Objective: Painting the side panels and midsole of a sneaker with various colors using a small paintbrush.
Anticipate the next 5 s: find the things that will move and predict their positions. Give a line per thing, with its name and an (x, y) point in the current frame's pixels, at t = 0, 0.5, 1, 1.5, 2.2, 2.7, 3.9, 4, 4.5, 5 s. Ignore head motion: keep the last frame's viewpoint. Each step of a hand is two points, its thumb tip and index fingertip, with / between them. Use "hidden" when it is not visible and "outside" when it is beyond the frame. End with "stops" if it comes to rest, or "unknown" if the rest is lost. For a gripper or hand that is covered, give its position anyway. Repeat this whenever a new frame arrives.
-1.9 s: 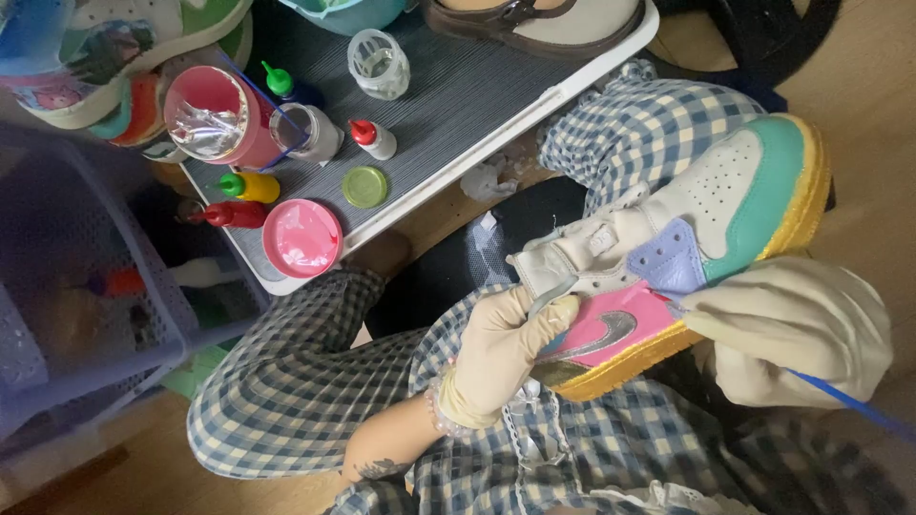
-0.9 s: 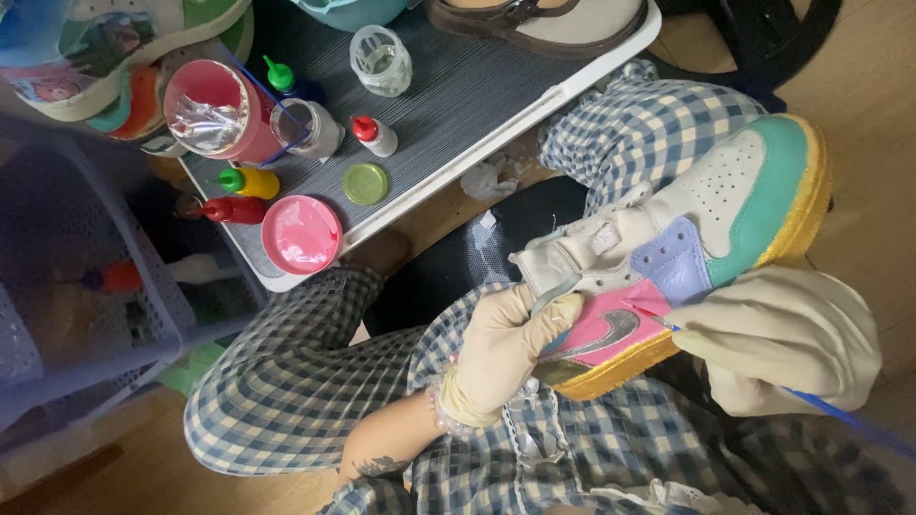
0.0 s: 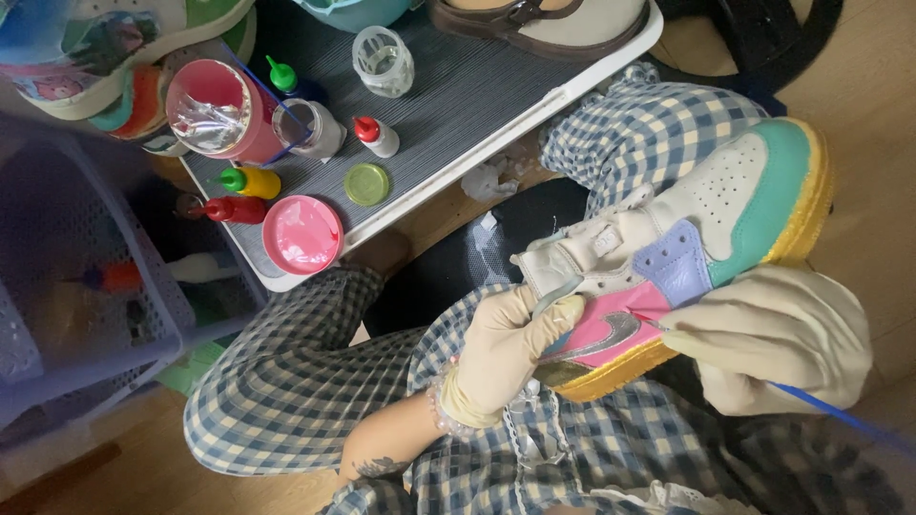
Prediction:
multicolored sneaker with yellow sole: (676, 262) (676, 261) (675, 261) (676, 262) (674, 261) (674, 261) (673, 262) (672, 261) (670, 261) (623, 270)
thin blue paintbrush: (777, 385) (774, 383) (790, 378) (787, 372) (779, 371) (778, 376) (792, 369) (802, 379) (792, 373) hidden
left hand: (575, 305)/(592, 285) (573, 306)/(589, 302) (576, 306)/(589, 300) (575, 306)/(590, 290) (575, 305)/(593, 298) (574, 305)/(590, 296) (575, 305)/(592, 289) (575, 304)/(593, 297) (573, 304)/(592, 296) (519, 298)/(517, 304)
right hand: (708, 340)/(668, 332) (704, 340)/(663, 333) (719, 320)/(679, 332) (720, 324)/(681, 329) (713, 327)/(673, 323) (711, 328)/(673, 323) (720, 322)/(707, 304) (731, 329)/(713, 318) (726, 317)/(700, 306) (772, 312)/(781, 283)

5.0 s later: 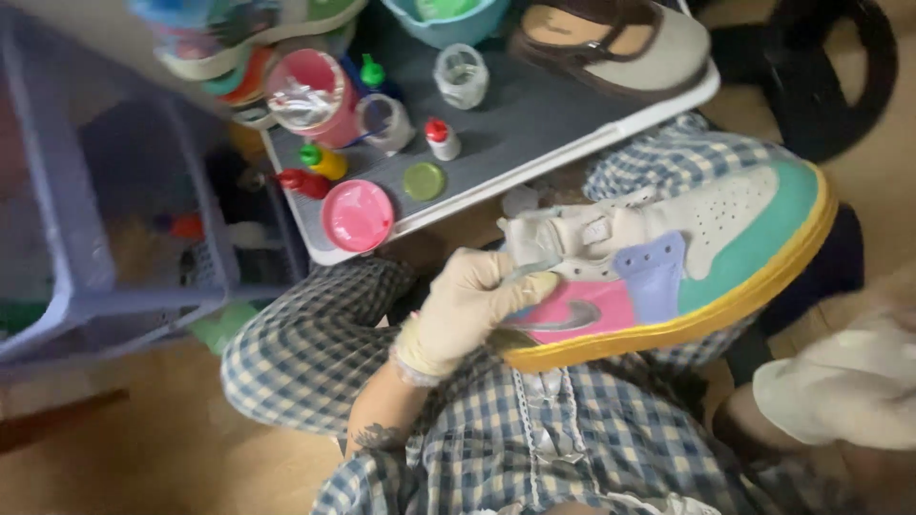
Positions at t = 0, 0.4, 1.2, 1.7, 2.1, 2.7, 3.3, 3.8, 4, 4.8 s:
multicolored sneaker with yellow sole: (658, 275) (591, 231) (686, 292) (688, 282) (688, 269) (688, 267) (686, 268) (684, 267) (685, 269) (687, 283)
thin blue paintbrush: hidden hidden hidden outside (859, 369) (833, 372) (838, 369) (842, 360) (863, 359) (871, 366)
left hand: (558, 287)/(554, 295) (495, 259)/(478, 270) (615, 294)/(612, 296) (597, 284)/(607, 286) (604, 280)/(585, 313) (604, 282)/(602, 302) (607, 280)/(567, 316) (603, 278)/(594, 304) stops
right hand: (793, 347)/(804, 322) (748, 282)/(744, 263) outside (864, 383)/(836, 361) (767, 332)/(750, 305) (755, 332)/(754, 322) (760, 330)/(748, 311) (759, 324)/(750, 307) (764, 309)/(744, 314) (743, 310)/(739, 307)

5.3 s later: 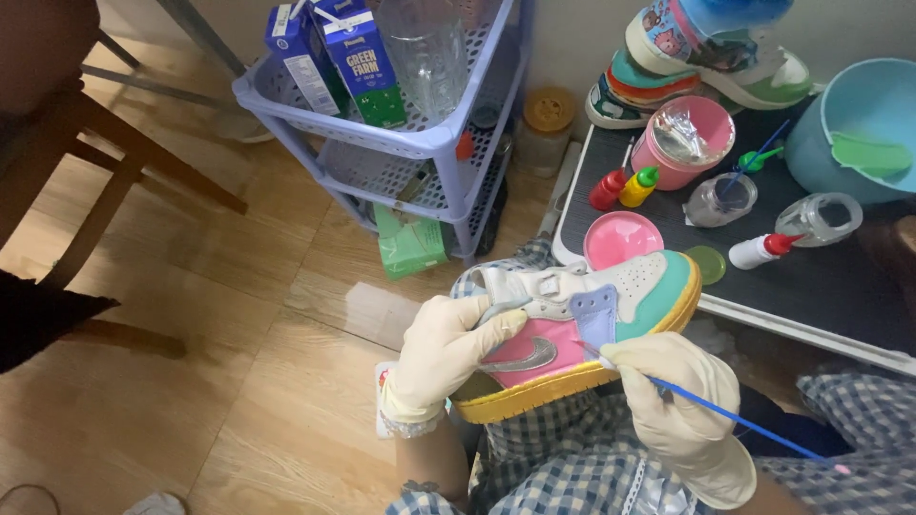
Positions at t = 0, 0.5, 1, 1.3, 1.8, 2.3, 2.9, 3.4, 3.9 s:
multicolored sneaker with yellow sole: (578, 330) (581, 327) (584, 321) (585, 319) (576, 323) (551, 318) (544, 322) (538, 323) (527, 322)
thin blue paintbrush: (708, 405) (713, 407) (700, 403) (705, 396) (846, 325) (700, 258) (665, 228) (663, 231) (658, 225)
left hand: (519, 315)/(492, 346) (521, 314)/(492, 346) (520, 315)/(497, 347) (521, 315)/(502, 346) (504, 309)/(464, 336) (478, 306)/(472, 326) (470, 306)/(475, 310) (467, 304)/(470, 310) (459, 300)/(462, 298)
right hand: (627, 355)/(619, 352) (629, 355)/(618, 356) (632, 358)/(620, 356) (652, 350)/(626, 360) (812, 308)/(812, 297) (671, 244)/(662, 237) (653, 226)/(645, 221) (650, 225)/(642, 221) (643, 224)/(629, 219)

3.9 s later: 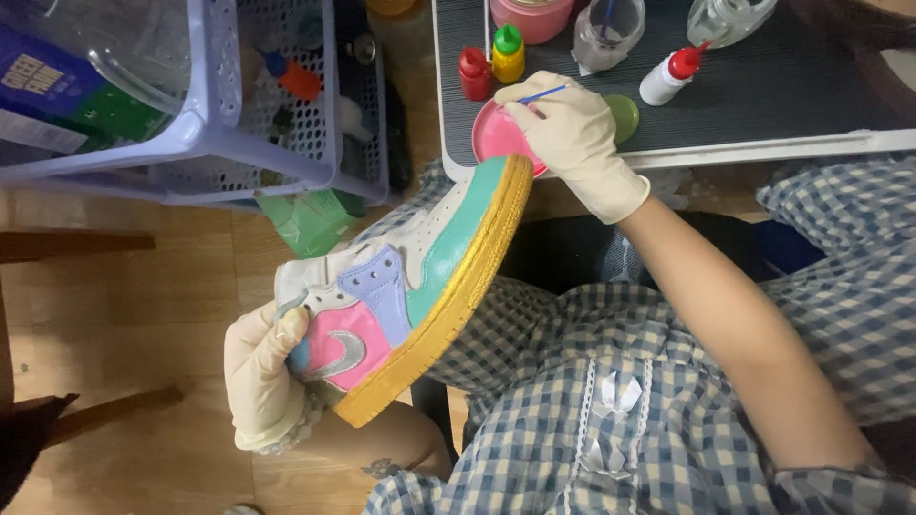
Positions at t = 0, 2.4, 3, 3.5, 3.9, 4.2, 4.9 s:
multicolored sneaker with yellow sole: (398, 293) (419, 283) (416, 288) (418, 284) (419, 284) (414, 281) (394, 286)
thin blue paintbrush: (532, 97) (671, 164) (581, 120) (574, 89) (564, 95) (561, 83) (541, 78)
left hand: (296, 313)/(313, 300) (324, 301)/(338, 310) (323, 306)/(326, 332) (314, 308)/(306, 342) (316, 306)/(313, 338) (307, 304)/(312, 328) (294, 307)/(318, 307)
right hand: (513, 104)/(499, 103) (711, 167)/(695, 147) (544, 117)/(538, 115) (543, 95)/(569, 118) (541, 96)/(543, 102) (537, 90)/(531, 84) (515, 86)/(541, 111)

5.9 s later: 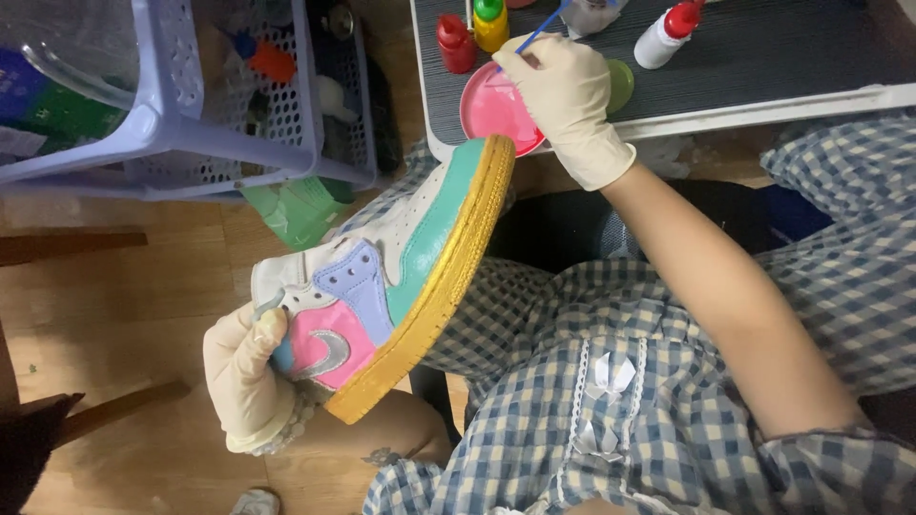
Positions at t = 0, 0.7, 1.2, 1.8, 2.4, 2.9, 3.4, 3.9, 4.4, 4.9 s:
multicolored sneaker with yellow sole: (378, 285) (404, 280) (396, 288) (384, 284) (383, 284) (382, 284) (384, 286) (393, 287) (390, 291) (399, 292)
thin blue paintbrush: (531, 39) (728, 55) (584, 367) (560, 347) (548, 351) (550, 352) (560, 346) (552, 353) (548, 348) (528, 358)
left hand: (270, 316)/(290, 325) (304, 305)/(308, 330) (325, 319)/(339, 334) (321, 319)/(339, 330) (320, 319)/(338, 328) (317, 319)/(340, 298) (319, 319)/(339, 290) (322, 315)/(347, 312) (322, 314)/(334, 346) (329, 304)/(326, 348)
right hand: (501, 52)/(516, 55) (700, 43)/(688, 23) (502, 340)/(497, 328) (492, 325)/(483, 303) (484, 326)/(482, 308) (482, 328)/(481, 311) (488, 322)/(481, 306) (459, 310)/(453, 305) (449, 317)/(450, 304) (432, 325)/(431, 311)

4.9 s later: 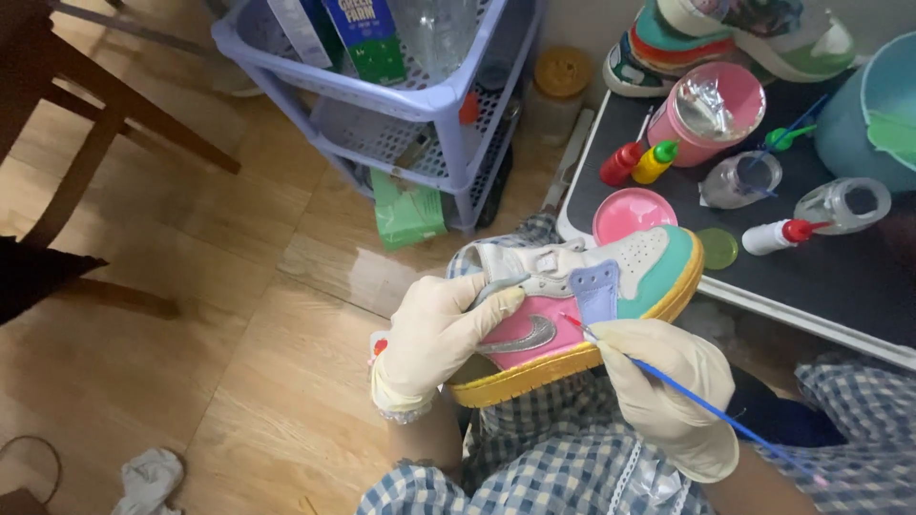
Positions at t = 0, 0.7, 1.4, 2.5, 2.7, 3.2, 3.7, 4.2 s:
thin blue paintbrush: (694, 399) (708, 397) (670, 413) (712, 403) (702, 404) (707, 401) (708, 405) (713, 396)
left hand: (514, 290)/(476, 325) (514, 290)/(474, 325) (514, 293)/(487, 318) (516, 295)/(496, 320) (516, 296)/(487, 322) (515, 295)/(508, 308) (514, 295)/(496, 316) (516, 296)/(509, 310)
right hand: (606, 344)/(610, 332) (611, 347)/(612, 335) (610, 360)/(610, 355) (627, 348)/(615, 341) (621, 348)/(614, 338) (628, 349)/(618, 339) (623, 353)/(611, 346) (627, 346)/(614, 341)

